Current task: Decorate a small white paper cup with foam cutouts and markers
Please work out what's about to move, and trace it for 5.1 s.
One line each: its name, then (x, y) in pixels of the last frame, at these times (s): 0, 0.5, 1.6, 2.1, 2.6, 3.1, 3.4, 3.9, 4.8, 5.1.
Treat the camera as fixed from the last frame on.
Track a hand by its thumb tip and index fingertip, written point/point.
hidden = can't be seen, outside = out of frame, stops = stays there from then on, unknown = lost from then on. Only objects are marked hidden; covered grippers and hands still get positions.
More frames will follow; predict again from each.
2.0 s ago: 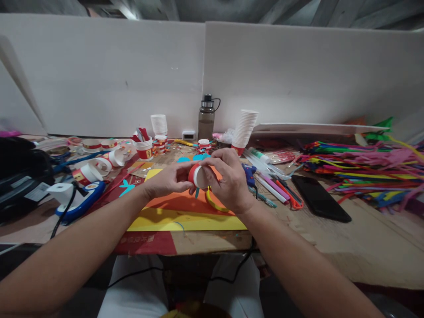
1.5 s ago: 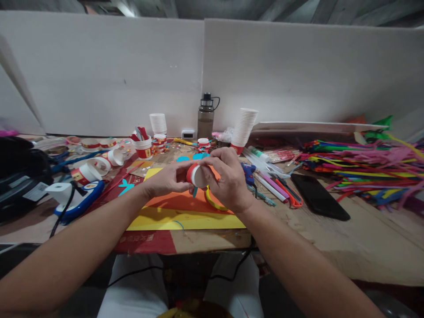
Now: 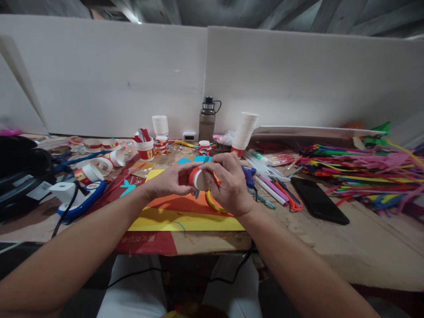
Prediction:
small red and white cut paper cup with teal foam pieces: (197, 178) (197, 178) (198, 171) (198, 164) (199, 165) (199, 166) (199, 165) (201, 162) (195, 158) (181, 149)
left hand: (197, 191)/(210, 166) (197, 191)/(210, 165) (198, 186)/(206, 156) (198, 182)/(199, 150) (197, 183)/(199, 150) (197, 182)/(199, 151) (197, 182)/(198, 152) (188, 175)/(198, 151) (184, 151)/(194, 142) (172, 143)/(186, 138)
right hand: (206, 173)/(200, 168) (207, 173)/(201, 168) (205, 174)/(209, 150) (195, 177)/(204, 150) (195, 179)/(205, 153) (195, 179)/(206, 155) (196, 178)/(207, 155) (197, 174)/(208, 154) (199, 170)/(213, 145) (210, 160)/(214, 148)

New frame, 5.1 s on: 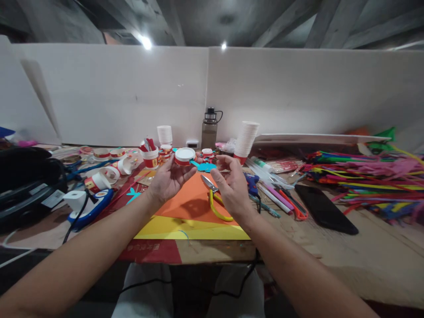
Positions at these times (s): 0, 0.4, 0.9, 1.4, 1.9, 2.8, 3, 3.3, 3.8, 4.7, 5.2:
small red and white cut paper cup with teal foam pieces: (185, 158) (188, 159) (204, 172) (207, 176) (207, 176) (205, 173) (203, 170) (203, 172) (203, 175) (202, 183) (202, 183)
left hand: (177, 153)/(189, 148) (179, 153)/(194, 151) (198, 180)/(203, 159) (199, 183)/(207, 163) (201, 183)/(208, 163) (199, 172)/(200, 172) (196, 169)/(197, 168) (197, 172)/(199, 169) (199, 174)/(199, 168) (199, 174)/(202, 176) (201, 174)/(203, 177)
right hand: (212, 169)/(216, 157) (208, 172)/(210, 163) (211, 169)/(212, 165) (212, 169)/(214, 168) (215, 170)/(214, 171) (213, 171)/(217, 163) (206, 176)/(212, 165) (207, 174)/(212, 165) (207, 176)/(212, 167) (211, 178)/(206, 179) (212, 179)/(207, 179)

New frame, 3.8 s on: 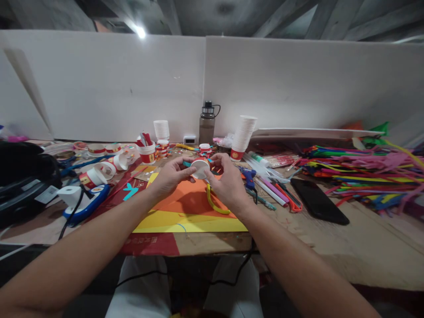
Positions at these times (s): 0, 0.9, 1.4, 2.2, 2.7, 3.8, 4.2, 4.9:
small red and white cut paper cup with teal foam pieces: (200, 169) (200, 177) (199, 177) (199, 176) (196, 171) (180, 162) (179, 161) (174, 158)
blue hot glue gun: (249, 175) (249, 175) (249, 175) (249, 175) (249, 175) (242, 172) (243, 172) (236, 147)
left hand: (196, 168)/(197, 162) (196, 168)/(200, 170) (198, 168)/(200, 171) (195, 167)/(199, 168) (190, 162)/(193, 163) (183, 157)/(182, 150) (183, 158)/(181, 149) (180, 155)/(179, 146)
right hand: (205, 170)/(209, 161) (208, 172)/(203, 173) (209, 173)/(204, 173) (207, 174)/(204, 171) (208, 171)/(209, 170) (238, 173)/(244, 175) (239, 177)/(243, 175) (231, 161)/(232, 156)

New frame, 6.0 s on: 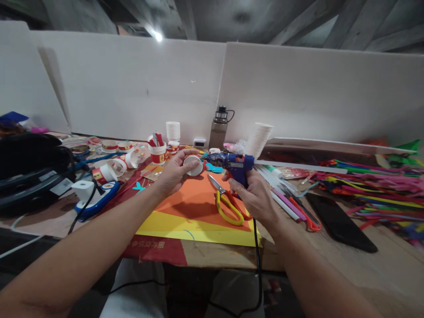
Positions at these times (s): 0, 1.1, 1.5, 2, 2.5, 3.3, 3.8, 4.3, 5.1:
blue hot glue gun: (237, 164) (235, 165) (235, 167) (235, 167) (234, 167) (236, 164) (251, 161) (257, 176) (258, 184)
right hand: (229, 178)/(226, 173) (227, 178)/(224, 168) (226, 178)/(224, 168) (225, 178)/(224, 169) (226, 179)/(224, 168) (229, 178)/(228, 178) (247, 169)/(243, 167) (248, 178)/(251, 183) (208, 167)/(206, 156)

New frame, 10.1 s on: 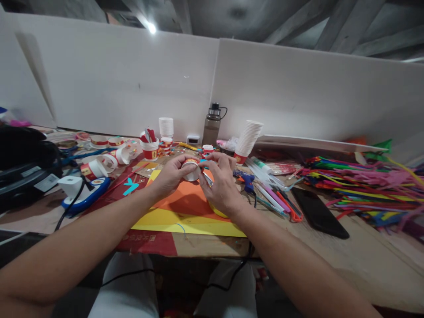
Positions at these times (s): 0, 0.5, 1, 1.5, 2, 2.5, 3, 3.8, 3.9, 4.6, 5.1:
small red and white cut paper cup with teal foam pieces: (191, 170) (192, 169) (192, 169) (192, 169) (192, 173) (200, 165) (204, 165) (202, 165) (203, 166) (178, 153) (193, 167)
left hand: (197, 165)/(199, 161) (198, 165)/(200, 163) (198, 164)/(198, 164) (197, 164)/(199, 162) (199, 165)/(199, 168) (183, 147)/(203, 160) (196, 167)/(204, 156) (194, 167)/(197, 163) (194, 163)/(200, 164) (177, 148)/(177, 147) (195, 166)/(194, 163)
right hand: (201, 173)/(199, 166) (203, 172)/(201, 164) (204, 171)/(204, 161) (204, 174)/(200, 159) (195, 185)/(199, 151) (195, 177)/(210, 145) (196, 175)/(218, 145) (200, 174)/(214, 150) (203, 173)/(214, 152) (242, 150)/(242, 150) (216, 174)/(217, 165)

